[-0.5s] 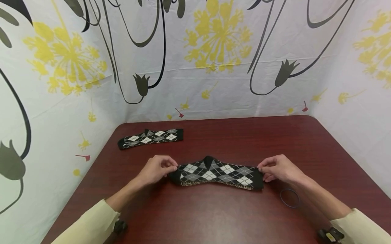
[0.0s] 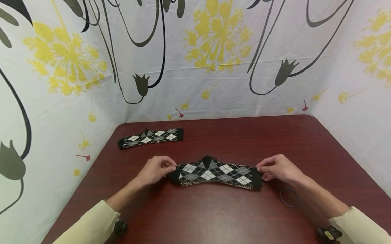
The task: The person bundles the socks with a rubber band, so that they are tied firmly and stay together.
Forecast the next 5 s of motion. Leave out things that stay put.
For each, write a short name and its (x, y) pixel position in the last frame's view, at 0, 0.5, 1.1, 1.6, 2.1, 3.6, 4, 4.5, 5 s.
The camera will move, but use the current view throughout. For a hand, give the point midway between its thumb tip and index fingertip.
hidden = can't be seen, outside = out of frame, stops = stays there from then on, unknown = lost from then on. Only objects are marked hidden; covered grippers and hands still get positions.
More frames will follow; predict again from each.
black argyle sock: (216, 173) (216, 172) (216, 171) (215, 171) (214, 171) (201, 166) stops
left hand: (181, 168) (182, 169) (182, 169) (182, 168) (182, 167) (166, 145) (160, 142) (144, 140) (131, 139)
right hand: (262, 170) (261, 171) (261, 171) (261, 171) (259, 167) (202, 137) (193, 137) (186, 137) (186, 137)

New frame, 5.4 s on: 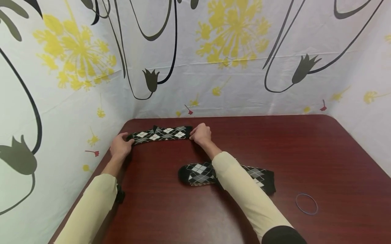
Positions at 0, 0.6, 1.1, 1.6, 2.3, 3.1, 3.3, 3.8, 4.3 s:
black argyle sock: (160, 134) (162, 136) (175, 142) (191, 146) (197, 150) (198, 149) (198, 149) (199, 148) (205, 142)
left hand: (135, 136) (138, 140) (149, 142) (164, 144) (168, 148) (170, 147) (170, 148) (169, 148) (171, 142)

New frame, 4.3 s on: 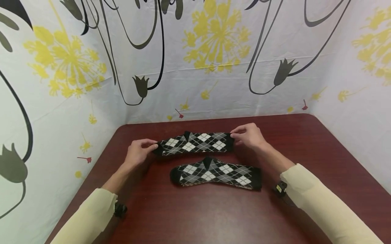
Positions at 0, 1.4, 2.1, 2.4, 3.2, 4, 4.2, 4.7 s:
black argyle sock: (194, 143) (217, 163) (217, 168) stops
left hand: (162, 145) (178, 160) (178, 166) (179, 167) (181, 168) (184, 170) (184, 170) (182, 168)
right hand: (236, 135) (263, 154) (264, 162) (264, 164) (262, 166) stops

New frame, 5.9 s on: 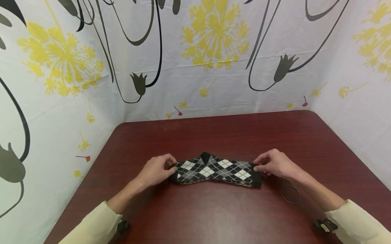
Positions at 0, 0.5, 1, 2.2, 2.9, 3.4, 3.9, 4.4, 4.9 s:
black argyle sock: (215, 169) (215, 166) (215, 166) (215, 166) (210, 160) (210, 161) (204, 162) stops
blue rubber band: (290, 194) (290, 194) (290, 194) (291, 194) (288, 192) (287, 194) (288, 192) (281, 187) (276, 178)
left hand: (182, 166) (192, 154) (210, 156) (240, 178) (239, 178) (238, 174) (237, 172) (237, 170) (242, 175)
right hand: (259, 168) (262, 165) (277, 167) (286, 187) (286, 184) (289, 184) (287, 181) (280, 177) (280, 173)

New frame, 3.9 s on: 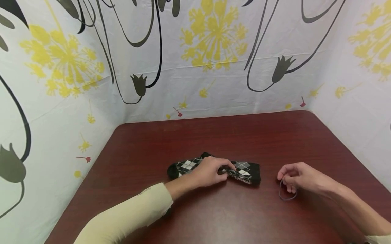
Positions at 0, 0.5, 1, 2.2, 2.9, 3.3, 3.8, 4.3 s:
blue rubber band: (287, 190) (279, 186) (275, 177) (262, 168) (251, 159) (245, 162) (242, 165) (239, 165)
left hand: (237, 172) (237, 169) (241, 174) (243, 164) (246, 165) (247, 170) (242, 168) (241, 164)
right hand: (286, 180) (278, 175) (278, 172) (265, 164) (254, 156) (248, 159) (247, 163) (244, 164)

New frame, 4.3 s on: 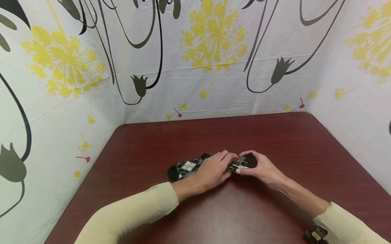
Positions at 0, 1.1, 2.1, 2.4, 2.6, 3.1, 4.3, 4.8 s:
left hand: (240, 164) (244, 160) (235, 153) (235, 154) (235, 154) (234, 153) (232, 149) (232, 150)
right hand: (244, 164) (244, 165) (242, 180) (241, 179) (238, 174) (235, 165) (249, 153) (247, 153)

